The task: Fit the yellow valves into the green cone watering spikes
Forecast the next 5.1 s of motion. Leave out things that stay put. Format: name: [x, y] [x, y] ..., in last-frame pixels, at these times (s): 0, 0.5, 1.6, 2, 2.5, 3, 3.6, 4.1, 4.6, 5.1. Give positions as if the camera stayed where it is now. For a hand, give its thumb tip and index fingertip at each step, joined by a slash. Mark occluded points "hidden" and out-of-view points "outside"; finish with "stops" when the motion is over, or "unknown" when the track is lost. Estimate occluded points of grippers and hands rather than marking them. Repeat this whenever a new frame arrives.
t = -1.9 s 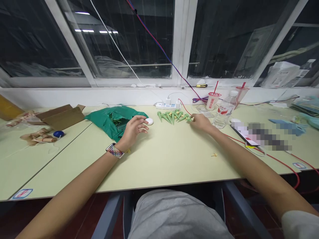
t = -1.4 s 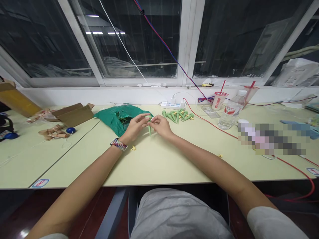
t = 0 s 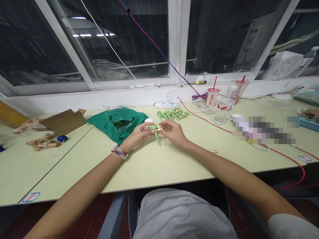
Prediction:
green cone watering spike: [157, 134] [157, 134] [157, 135] [149, 130] [150, 131] [153, 135] [155, 136] stops
small yellow valve: [159, 129] [159, 131] [160, 131] [151, 127] [153, 126] hidden hidden hidden hidden hidden
small yellow valve: [216, 152] [216, 152] [216, 152] [216, 152] [203, 143] [159, 130] [159, 132] stops
left hand: [155, 131]/[155, 124] [156, 133]/[155, 127] [157, 133]/[154, 131] [150, 125]/[148, 123] [153, 128]/[149, 124] [156, 132]/[153, 126] [158, 134]/[156, 128] stops
right hand: [159, 131]/[159, 126] [159, 132]/[159, 127] [158, 133]/[160, 132] [192, 135]/[190, 134] [204, 145]/[204, 146] [159, 132]/[160, 131] [162, 134]/[161, 135] [161, 131]/[164, 138] [163, 131]/[164, 135] [160, 139]/[162, 134]

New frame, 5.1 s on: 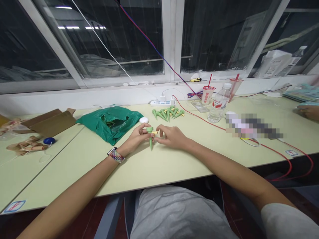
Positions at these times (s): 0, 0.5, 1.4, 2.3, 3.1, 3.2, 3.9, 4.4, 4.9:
right hand: [155, 139]/[158, 134] [158, 137]/[158, 135] [155, 136]/[157, 135] [157, 134]/[157, 136] stops

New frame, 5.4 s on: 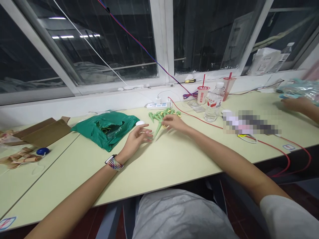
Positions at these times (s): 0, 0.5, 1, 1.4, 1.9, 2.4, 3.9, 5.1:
green cone watering spike: [159, 127] [173, 113] [171, 114] [170, 117] hidden hidden hidden hidden
left hand: [149, 131]/[149, 126] [145, 131]/[145, 129] [146, 132]/[146, 130] [148, 136]/[149, 135] [155, 142]/[150, 147] [159, 137]/[154, 142] stops
right hand: [161, 123]/[163, 123] [175, 109]/[175, 109] [175, 111]/[173, 109] [173, 118]/[172, 119] [170, 137]/[174, 141] stops

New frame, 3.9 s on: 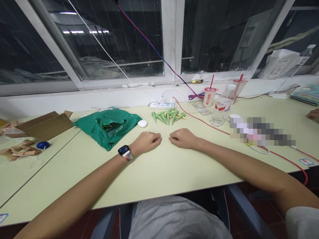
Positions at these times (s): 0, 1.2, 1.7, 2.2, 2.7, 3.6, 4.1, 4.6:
green cone watering spike: [154, 116] [154, 116] [154, 116] [154, 116] [154, 117] [150, 113] [174, 126] [175, 135]
left hand: [161, 138]/[155, 142] [161, 139]/[155, 144] [161, 138]/[156, 144] [161, 138]/[156, 143] [160, 139]/[156, 144] [159, 139]/[156, 143] [152, 134]/[151, 134] [154, 133]/[153, 131]
right hand: [171, 138]/[177, 142] [171, 138]/[177, 142] [171, 138]/[177, 142] [171, 138]/[177, 142] [155, 115]/[154, 111] [148, 106]/[149, 106] [171, 119]/[172, 116] [170, 128]/[173, 124]

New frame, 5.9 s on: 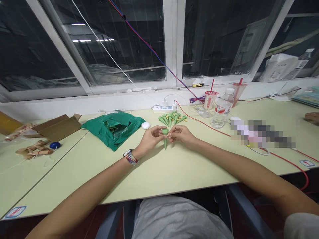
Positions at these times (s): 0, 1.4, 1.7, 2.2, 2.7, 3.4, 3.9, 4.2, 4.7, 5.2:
green cone watering spike: [165, 137] [162, 135] [163, 134] [198, 126] [197, 129] stops
small yellow valve: [169, 135] [169, 149] stops
green cone watering spike: hidden hidden hidden [180, 120] [181, 120] [169, 137] [165, 139] [163, 139] [150, 130] [152, 133]
small yellow valve: hidden hidden hidden [186, 119] [182, 124] [176, 132] [171, 135] [170, 134] [177, 132] [170, 146]
left hand: [168, 137]/[168, 129] [164, 133]/[163, 126] [164, 133]/[160, 127] [162, 133]/[161, 131] [161, 134]/[161, 132] [164, 132]/[167, 127] [166, 135]/[168, 127] [167, 136]/[166, 129] [155, 128]/[154, 121] [155, 127]/[156, 122]
right hand: [168, 136]/[171, 135] [165, 141]/[167, 135] [169, 139]/[169, 132] [198, 132]/[199, 122] [186, 120]/[184, 116] [177, 133]/[169, 120] [168, 137]/[171, 134] [166, 136]/[170, 134] [173, 134]/[177, 132] [168, 145]/[169, 146]

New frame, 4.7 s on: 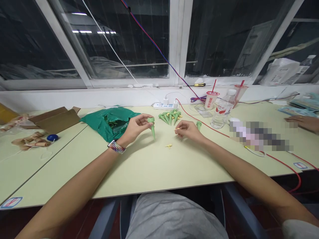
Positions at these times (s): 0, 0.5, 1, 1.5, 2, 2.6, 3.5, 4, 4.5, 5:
green cone watering spike: [152, 126] [154, 129] [165, 134] [190, 124] [193, 125] [197, 125] stops
small yellow valve: [177, 130] [169, 144] stops
green cone watering spike: hidden hidden hidden [176, 118] [176, 118] [177, 118] [164, 135] [164, 135] [149, 123] [153, 126]
small yellow valve: hidden hidden hidden hidden hidden hidden [167, 129] [168, 132] [174, 127] [169, 142]
left hand: [155, 125]/[154, 119] [155, 124]/[155, 120] [164, 131]/[165, 125] [161, 130]/[163, 126] [161, 131]/[162, 128] [160, 131]/[161, 129] [162, 128]/[163, 124] [165, 131]/[165, 126] [152, 120]/[152, 117] [154, 123]/[153, 120]
right hand: [173, 132]/[176, 131] [167, 143]/[168, 144] [166, 137]/[166, 125] [190, 128]/[189, 122] [179, 119]/[182, 116] [177, 118]/[179, 113] [166, 130]/[166, 127] [165, 133]/[169, 132] [171, 128]/[174, 128] [169, 141]/[169, 141]

